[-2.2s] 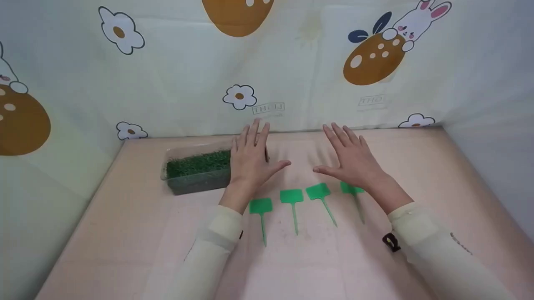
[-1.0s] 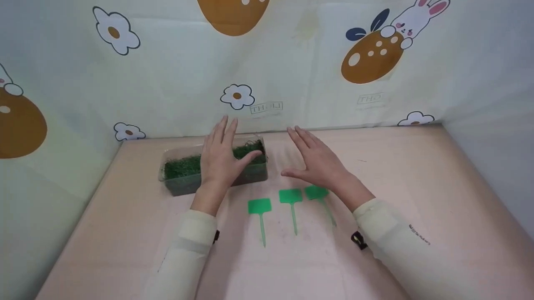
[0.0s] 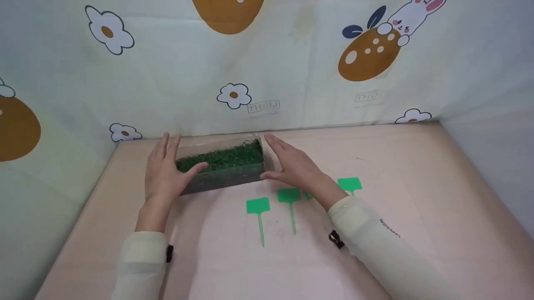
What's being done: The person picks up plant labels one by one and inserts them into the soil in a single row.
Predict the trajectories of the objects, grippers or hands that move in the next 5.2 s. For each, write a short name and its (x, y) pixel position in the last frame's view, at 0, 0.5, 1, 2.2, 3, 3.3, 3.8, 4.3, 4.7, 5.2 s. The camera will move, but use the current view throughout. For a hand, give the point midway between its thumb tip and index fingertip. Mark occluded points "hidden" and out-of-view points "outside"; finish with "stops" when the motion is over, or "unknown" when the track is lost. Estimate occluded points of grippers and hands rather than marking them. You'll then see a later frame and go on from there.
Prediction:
clear planter box with green grass: (211, 165) (212, 165) (212, 165) (244, 160) (277, 155) (283, 155) stops
left hand: (188, 151) (177, 162) (170, 168) (195, 162) (229, 154) (236, 154) (236, 156) (241, 153) stops
right hand: (260, 158) (256, 162) (257, 161) (290, 156) (323, 151) (330, 152) (334, 154) (334, 154) (335, 154) (331, 149)

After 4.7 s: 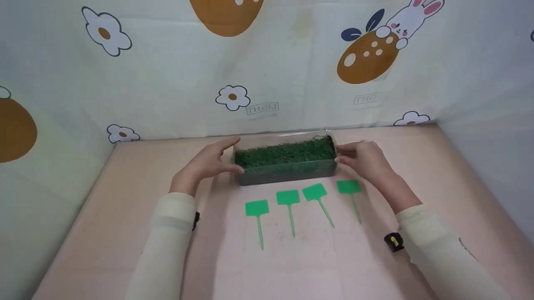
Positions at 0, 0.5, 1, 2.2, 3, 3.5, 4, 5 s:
right hand: (334, 156) (329, 151) (303, 168) (267, 204) (260, 219) (257, 224) (255, 230) (261, 227)

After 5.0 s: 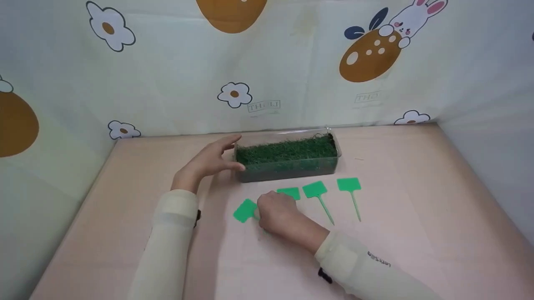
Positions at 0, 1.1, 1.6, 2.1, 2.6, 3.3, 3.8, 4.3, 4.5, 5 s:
green plant label: (250, 214) (250, 208) (253, 200) (256, 192) (257, 183) (261, 171) (263, 162) (264, 153) (263, 151) (263, 147)
right hand: (262, 223) (259, 215) (263, 209) (265, 203) (264, 196) (264, 184) (264, 175) (263, 164) (262, 163) (261, 159)

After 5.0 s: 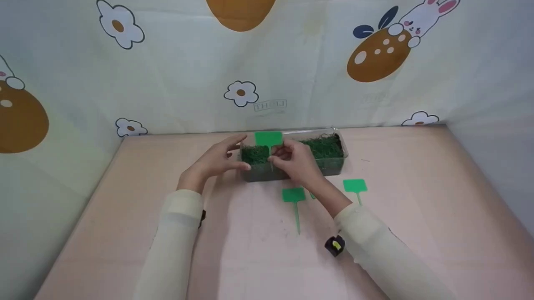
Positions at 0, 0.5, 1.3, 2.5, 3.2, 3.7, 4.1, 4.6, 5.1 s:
green plant label: (269, 146) (265, 137) (256, 135) (252, 141) stops
right hand: (267, 158) (262, 150) (251, 143) (250, 147) (251, 149) (251, 151) (250, 151) (256, 147) (265, 144)

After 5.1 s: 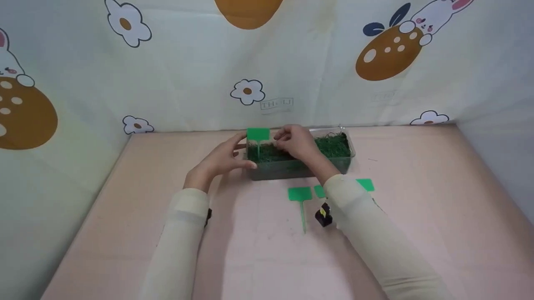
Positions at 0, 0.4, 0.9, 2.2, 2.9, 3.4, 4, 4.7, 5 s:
right hand: (272, 143) (280, 143) (289, 143) (294, 145) (294, 148) (295, 153) (294, 159) (291, 170) (290, 174)

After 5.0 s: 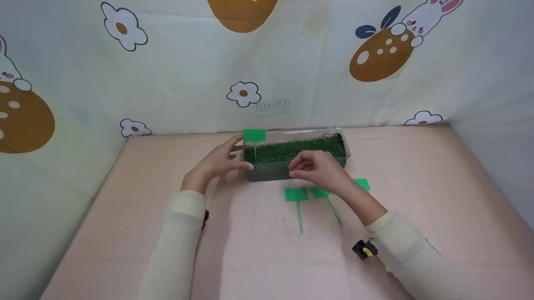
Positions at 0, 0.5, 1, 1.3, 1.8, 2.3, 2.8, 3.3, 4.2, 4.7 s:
right hand: (286, 175) (287, 181) (288, 187) (289, 190) (289, 196) (290, 200) (289, 202) (290, 204) (292, 207) (293, 209)

